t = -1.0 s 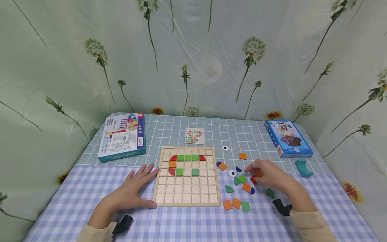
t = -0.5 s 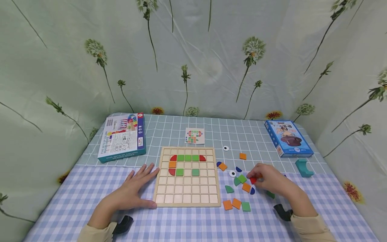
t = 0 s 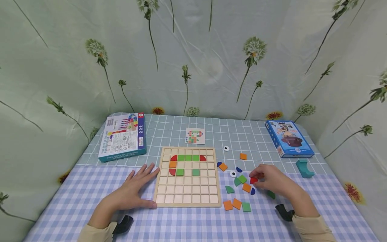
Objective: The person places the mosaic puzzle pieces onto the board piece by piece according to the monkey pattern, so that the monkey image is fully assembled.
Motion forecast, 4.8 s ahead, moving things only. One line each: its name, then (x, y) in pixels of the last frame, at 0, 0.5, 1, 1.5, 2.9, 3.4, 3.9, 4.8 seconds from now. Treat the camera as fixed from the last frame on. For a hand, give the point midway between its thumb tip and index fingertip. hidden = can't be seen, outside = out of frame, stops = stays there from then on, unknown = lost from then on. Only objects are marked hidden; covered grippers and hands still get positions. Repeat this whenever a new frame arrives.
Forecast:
red quarter-circle tile: (253, 180) (252, 179) (240, 175) (223, 172) (203, 173) stops
right hand: (251, 184) (249, 183) (236, 178) (220, 175) (200, 174) (204, 170) (225, 159) (220, 169)

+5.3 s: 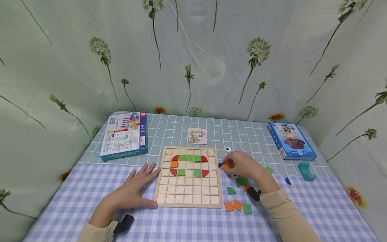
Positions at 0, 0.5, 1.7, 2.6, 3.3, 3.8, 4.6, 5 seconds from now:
orange square tile: (225, 167) (221, 164) (205, 166) stops
right hand: (222, 170) (218, 166) (203, 167) (203, 168) (220, 163) (230, 178) (227, 175) (226, 174)

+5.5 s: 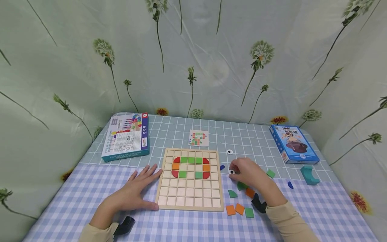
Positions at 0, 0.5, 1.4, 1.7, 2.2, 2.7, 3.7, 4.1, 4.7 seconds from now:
round white eye tile: (232, 172) (232, 172) (201, 166) (189, 165) (183, 166) stops
right hand: (228, 176) (229, 176) (198, 170) (186, 168) (180, 169) (180, 169) (196, 164) (215, 156) (227, 154)

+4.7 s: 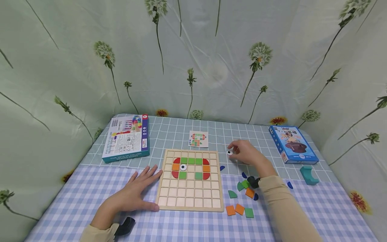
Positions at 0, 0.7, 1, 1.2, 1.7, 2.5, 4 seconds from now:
round white eye tile: (230, 152) (230, 152) (230, 153) (227, 155) (210, 161) (199, 166) (199, 168)
right hand: (227, 155) (228, 155) (228, 156) (225, 157) (209, 164) (197, 170) (207, 171)

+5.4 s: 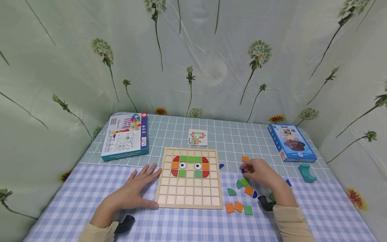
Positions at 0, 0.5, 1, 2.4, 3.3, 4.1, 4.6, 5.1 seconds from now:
blue semicircle tile: (243, 171) (244, 172) (244, 171) (173, 162) (169, 163) stops
right hand: (240, 174) (243, 175) (242, 175) (171, 165) (166, 167) (167, 167) (179, 161) (214, 163)

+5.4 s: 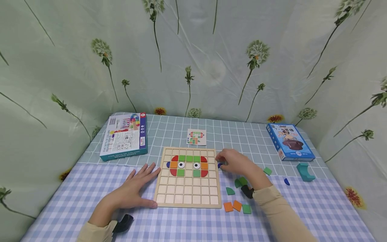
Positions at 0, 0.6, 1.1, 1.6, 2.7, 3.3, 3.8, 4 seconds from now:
blue semicircle tile: (220, 165) (220, 165) (221, 165) (223, 166) (210, 166) stops
right hand: (217, 166) (218, 166) (218, 166) (220, 170) (207, 169) (207, 168) (219, 173) (226, 179)

